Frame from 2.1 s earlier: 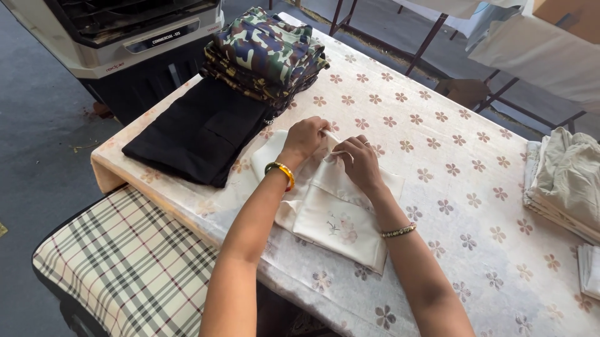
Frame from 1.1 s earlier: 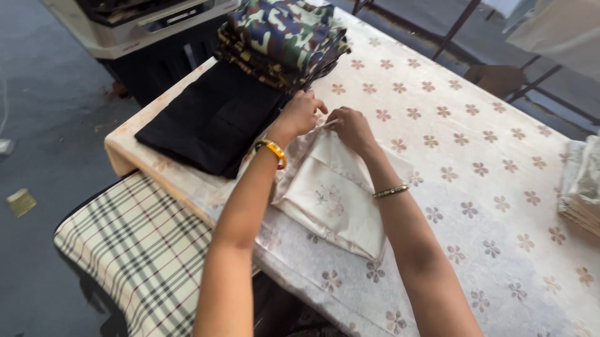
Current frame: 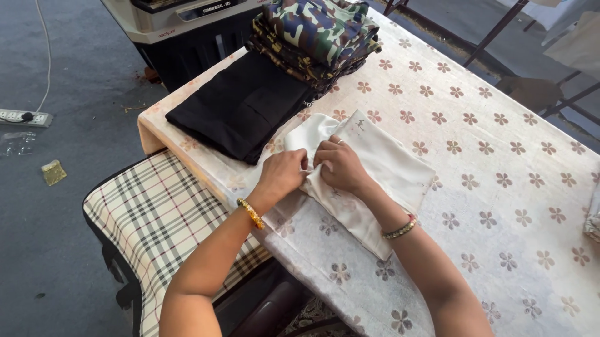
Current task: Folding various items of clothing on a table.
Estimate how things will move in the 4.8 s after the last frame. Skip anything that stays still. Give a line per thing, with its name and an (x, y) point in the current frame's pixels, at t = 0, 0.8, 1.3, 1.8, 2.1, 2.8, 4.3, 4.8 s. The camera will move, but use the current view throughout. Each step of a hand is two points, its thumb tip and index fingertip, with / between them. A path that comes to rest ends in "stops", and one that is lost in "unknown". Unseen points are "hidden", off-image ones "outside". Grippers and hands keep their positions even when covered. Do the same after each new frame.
cream shirt with floral print: (366, 183) (350, 181) (351, 181) (384, 188) (488, 246) (513, 288) (504, 290) (513, 310)
left hand: (309, 174)/(303, 167) (301, 184)/(293, 188) (319, 187)/(291, 179) (339, 171)/(327, 168) (442, 178)/(434, 167) (441, 274)/(444, 280) (491, 308)/(502, 311) (490, 301)/(533, 307)
right hand: (325, 168)/(318, 166) (337, 129)/(331, 121) (348, 138)/(345, 122) (434, 145)/(435, 123) (570, 231)/(580, 205) outside (519, 313)/(533, 303) (548, 336)/(541, 326)

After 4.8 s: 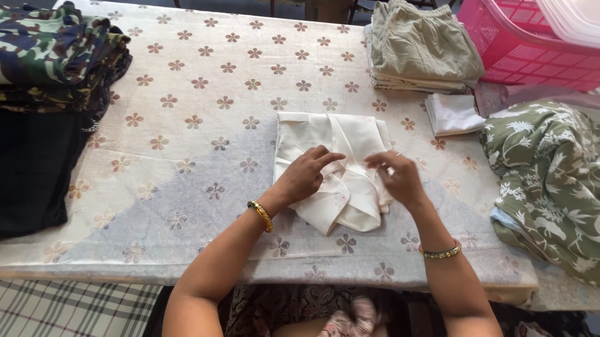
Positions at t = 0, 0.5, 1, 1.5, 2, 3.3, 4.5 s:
left hand: (319, 174)/(342, 157) (284, 128)/(283, 117) (371, 146)/(390, 136) (365, 140)/(365, 138) (365, 139)/(368, 133) (368, 143)/(372, 126) (364, 149)/(378, 143)
right hand: (373, 168)/(365, 164) (389, 136)/(386, 128) (380, 144)/(380, 127) (373, 143)/(374, 137) (367, 150)/(363, 142) (360, 130)/(355, 129) (370, 158)/(376, 131)

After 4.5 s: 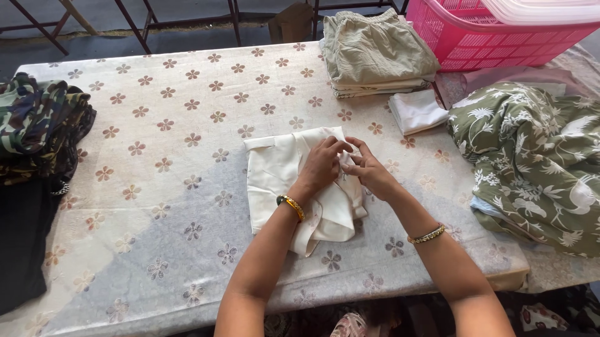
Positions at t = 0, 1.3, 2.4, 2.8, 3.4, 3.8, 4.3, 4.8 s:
cream shirt with floral print: (302, 187) (315, 186) (306, 179) (307, 184) (307, 180) (305, 176) (306, 183) (309, 186)
left hand: (336, 160)/(349, 151) (299, 143)/(304, 130) (269, 186)/(289, 176) (296, 244)/(320, 216) (292, 194)/(301, 178) (302, 213)/(315, 189) (313, 218)/(318, 204) (316, 220)/(316, 215)
right hand: (343, 167)/(346, 140) (363, 177)/(353, 172) (341, 177)/(332, 175) (358, 225)/(325, 210) (343, 180)/(348, 157) (336, 203)/(332, 172) (345, 230)/(323, 205) (329, 213)/(325, 191)

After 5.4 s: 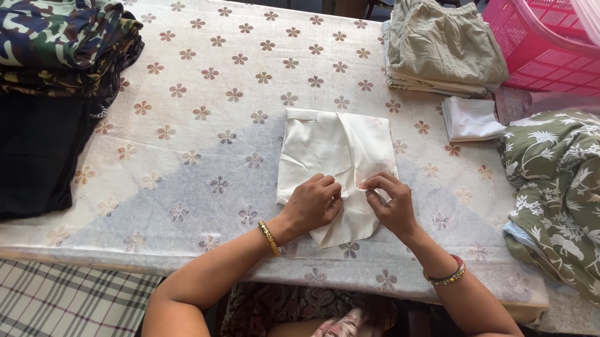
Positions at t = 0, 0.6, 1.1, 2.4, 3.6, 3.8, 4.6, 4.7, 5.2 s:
cream shirt with floral print: (337, 170) (336, 173) (336, 173) (336, 161) (337, 156) (337, 153) (340, 149) (341, 149) (339, 161)
left hand: (337, 203)/(334, 198) (325, 193)/(342, 180) (322, 193)/(345, 197) (327, 188)/(342, 181) (336, 191)/(342, 174) (335, 186)/(337, 179) (309, 177)/(326, 171) (312, 167)/(324, 161) (311, 164)/(314, 163)
right hand: (369, 191)/(365, 186) (352, 205)/(343, 196) (388, 214)/(357, 203) (367, 185)/(368, 183) (369, 192)/(368, 185) (374, 194)/(368, 181) (380, 178)/(376, 173) (381, 169)/(378, 166) (379, 163)/(374, 161)

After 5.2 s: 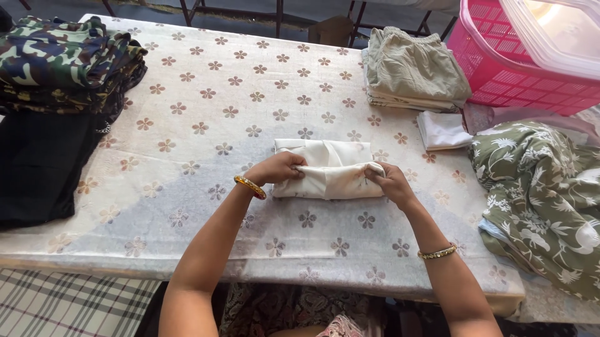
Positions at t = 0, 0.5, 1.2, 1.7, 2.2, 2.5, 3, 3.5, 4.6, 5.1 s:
cream shirt with floral print: (328, 171) (329, 169) (329, 176) (323, 167) (329, 169) (353, 148) (425, 24) (416, 58) stops
left hand: (303, 175)/(305, 175) (308, 179)/(305, 177) (308, 169)/(308, 175) (296, 153)/(287, 153) (295, 162)/(294, 146) (313, 140)/(317, 140) (390, 32)/(397, 36) (398, 47)/(396, 49) (313, 126)/(313, 101) (291, 145)/(292, 126)
right hand: (365, 172)/(361, 171) (365, 164)/(359, 154) (364, 159)/(360, 158) (346, 142)/(348, 138) (356, 152)/(352, 132) (391, 150)/(387, 141) (459, 35)/(464, 43) (438, 64)/(436, 48) (579, 138)/outside unknown

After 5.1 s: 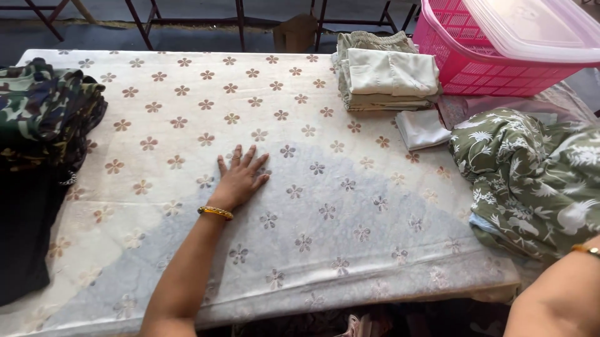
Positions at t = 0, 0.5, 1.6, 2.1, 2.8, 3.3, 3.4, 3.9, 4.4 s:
green leaf-print garment: hidden hidden (368, 171) (338, 151) (285, 192) (297, 188) (295, 185) (273, 184) (243, 174)
light blue garment: (486, 225) (486, 225) (486, 225) (512, 184) (465, 204) stops
left hand: (268, 176)/(266, 154) (267, 177)/(264, 156) (295, 190)/(292, 165) (268, 166)/(265, 150) (199, 156)/(193, 140) (201, 154)/(193, 140) (201, 152)/(194, 139) (191, 159)/(181, 141) (110, 148)/(103, 138)

